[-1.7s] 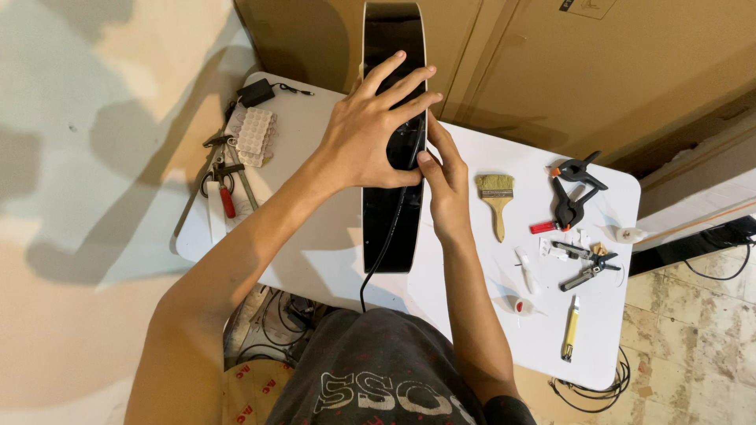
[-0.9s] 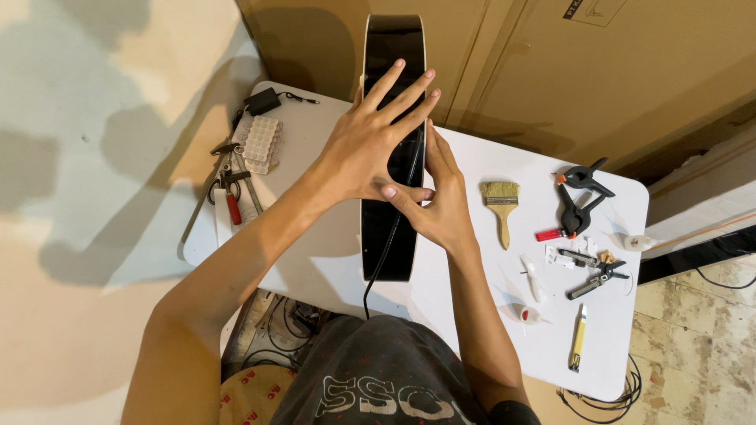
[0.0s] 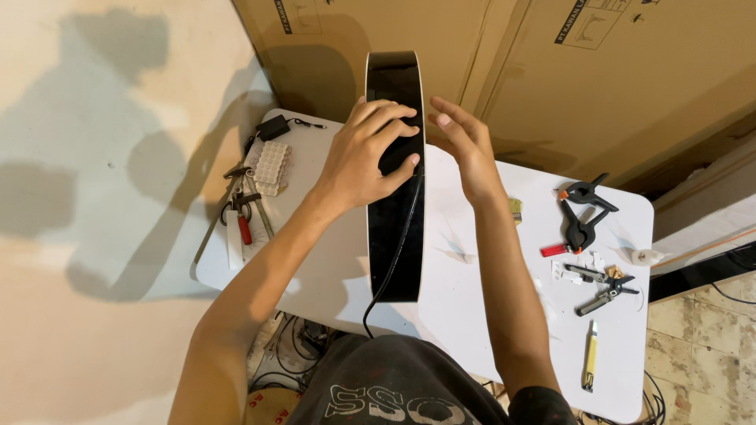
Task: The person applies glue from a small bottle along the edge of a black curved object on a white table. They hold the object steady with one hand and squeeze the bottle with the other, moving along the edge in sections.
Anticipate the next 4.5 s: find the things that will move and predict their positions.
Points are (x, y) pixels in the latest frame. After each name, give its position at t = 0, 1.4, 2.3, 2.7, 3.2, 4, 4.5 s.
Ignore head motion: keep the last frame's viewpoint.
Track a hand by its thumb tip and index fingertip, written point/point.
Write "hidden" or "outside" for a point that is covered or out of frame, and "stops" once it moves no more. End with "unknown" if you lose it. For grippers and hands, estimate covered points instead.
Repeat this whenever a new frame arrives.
small white glue bottle with long nozzle: (464, 255) (464, 255) (464, 255) (464, 255) (474, 257) (474, 239) (531, 124)
left hand: (417, 154)/(416, 134) (410, 164)/(420, 134) (408, 163)/(429, 129) (412, 156)/(432, 127) (410, 163)/(428, 128) (405, 170)/(422, 134) (404, 174)/(421, 137)
right hand: (442, 119)/(433, 99) (427, 119)/(420, 92) (449, 120)/(428, 103) (458, 269)/(452, 273) (472, 260)/(483, 255) (470, 241)/(471, 234) (553, 117)/(538, 110)

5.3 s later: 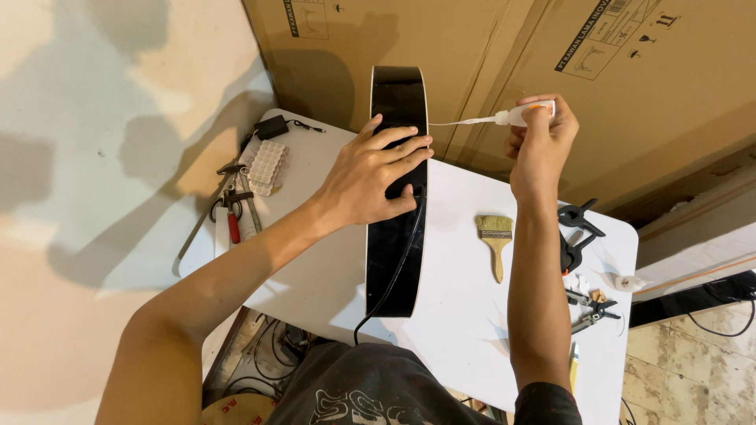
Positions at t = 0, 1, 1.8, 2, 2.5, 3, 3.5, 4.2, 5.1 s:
small white glue bottle with long nozzle: (528, 113) (530, 107) (532, 107) (530, 106) (529, 105) (527, 107) (569, 153) (463, 284) (454, 288)
right hand: (527, 114)/(520, 108) (529, 107)/(521, 100) (531, 107)/(522, 101) (529, 106)/(520, 100) (529, 104)/(520, 99) (526, 107)/(517, 100) (568, 156)/(572, 146) (456, 282)/(463, 278) (446, 300)/(449, 289)

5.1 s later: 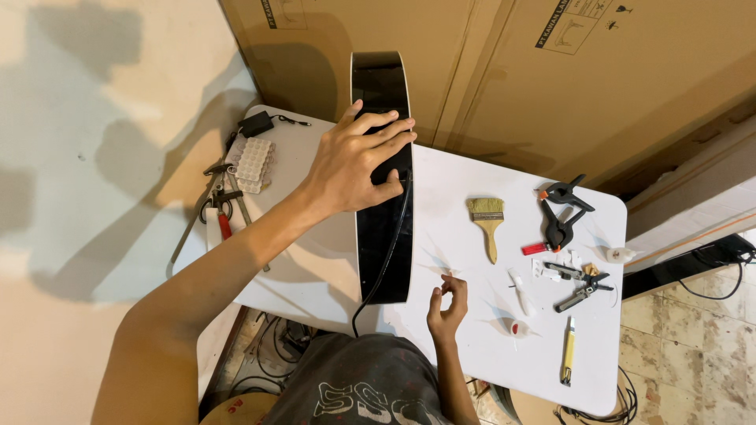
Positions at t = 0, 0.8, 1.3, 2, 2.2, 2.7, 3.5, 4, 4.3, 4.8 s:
black curved object with white edges and cable: (383, 179) (383, 182) (383, 184) (384, 183) (383, 184) (383, 184) (386, 184) (387, 171) (386, 176) (379, 212)
left hand: (395, 173)/(413, 138) (396, 178)/(411, 140) (397, 179)/(412, 141) (396, 181)/(412, 142) (395, 180)/(412, 142) (395, 179)/(414, 143) (395, 307)/(356, 238) (385, 294)/(356, 229) (379, 297)/(355, 232) (374, 275)/(345, 216)
right hand: (441, 288)/(444, 277) (368, 275)/(417, 218) (366, 276)/(417, 221) (366, 277)/(417, 222) (366, 277)/(417, 223) (366, 276)/(417, 221) (394, 288)/(415, 227) (399, 296)/(402, 255) (403, 284)/(396, 253) (400, 304)/(385, 254)

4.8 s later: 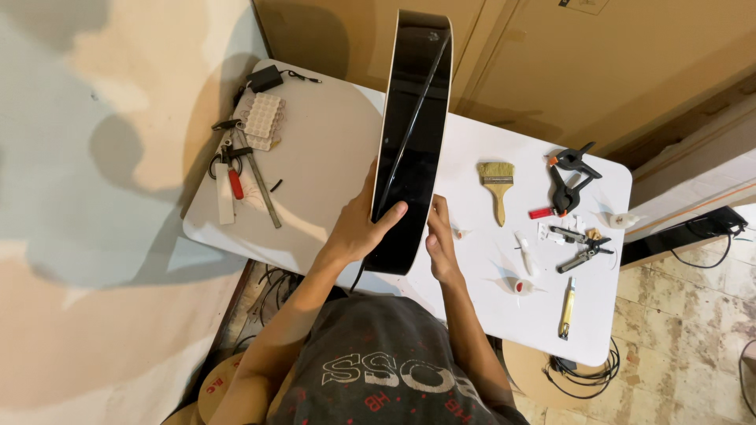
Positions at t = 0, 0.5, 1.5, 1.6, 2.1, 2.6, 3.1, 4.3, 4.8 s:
black curved object with white edges and cable: (411, 144) (413, 153) (414, 150) (415, 149) (411, 147) (412, 149) (412, 115) (419, 96) (420, 97)
left hand: (409, 202)/(376, 149) (434, 151)/(385, 102) (421, 141)/(384, 99) (418, 142)/(385, 98) (417, 139)/(386, 95) (412, 143)/(384, 99) (424, 65)/(395, 50) (433, 87)/(386, 57) (435, 89)/(388, 59)
right hand: (429, 235)/(411, 192) (445, 179)/(433, 140) (450, 138)/(444, 103) (449, 138)/(444, 109) (448, 110)/(443, 78) (445, 139)/(439, 101) (413, 193)/(437, 120) (443, 131)/(432, 97) (449, 129)/(439, 92)

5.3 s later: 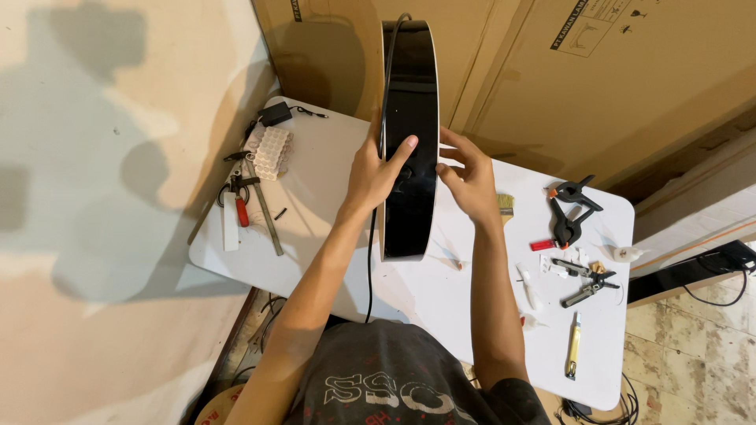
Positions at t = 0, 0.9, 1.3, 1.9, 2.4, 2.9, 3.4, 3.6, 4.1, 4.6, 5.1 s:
black curved object with white edges and cable: (410, 142) (419, 142) (422, 140) (422, 182) (433, 227) (421, 198) (418, 202) (418, 203) (416, 186) (417, 201) (412, 205)
small white glue bottle with long nozzle: (456, 263) (456, 263) (467, 267) (482, 229) (487, 265) (472, 271) (464, 278) (464, 279) (502, 226) (529, 214) (547, 217)
left hand: (419, 137)/(375, 107) (443, 152)/(445, 125) (450, 153)/(446, 119) (435, 248)/(428, 216) (426, 263)/(399, 196) (399, 283)/(381, 246) (437, 176)/(449, 141) (433, 191)/(447, 153) (431, 191)/(450, 164) (447, 123)/(455, 111) (440, 127)/(459, 132)
right hand: (439, 170)/(437, 132) (476, 270)/(464, 260) (448, 283)/(474, 265) (482, 231)/(471, 229) (484, 271)/(476, 254) (469, 278)/(461, 266) (459, 282)/(458, 273) (458, 281)/(456, 274) (492, 230)/(489, 224) (528, 219)/(528, 196) (556, 221)/(549, 208)

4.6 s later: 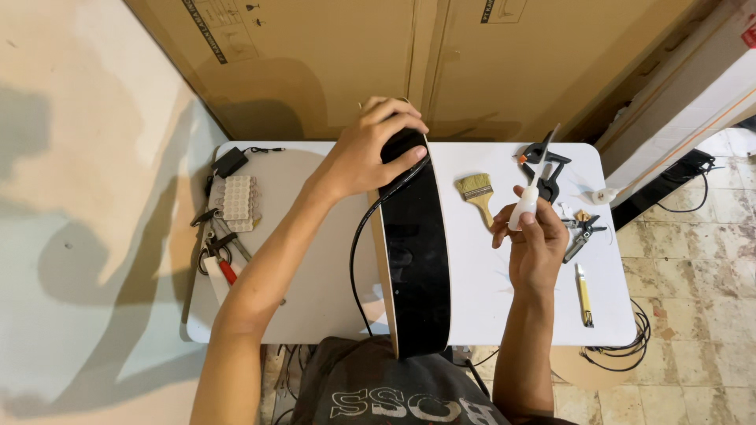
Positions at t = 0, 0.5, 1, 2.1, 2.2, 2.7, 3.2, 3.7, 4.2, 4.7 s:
small white glue bottle with long nozzle: (523, 209) (544, 211) (537, 214) (543, 214) (543, 213) (536, 212) (525, 206) (529, 207) (534, 214) (531, 220)
left hand: (422, 150)/(425, 133) (420, 161)/(436, 155) (412, 149)/(436, 150) (428, 156)/(429, 156) stops
right hand: (525, 216)/(517, 191) (555, 213)/(543, 201) (542, 214)/(536, 203) (537, 206)/(540, 196) (536, 206)/(537, 199) (528, 205)/(526, 198) (514, 197)/(515, 192) (518, 199)/(518, 192) (523, 204)/(522, 198) (521, 210)/(520, 205)

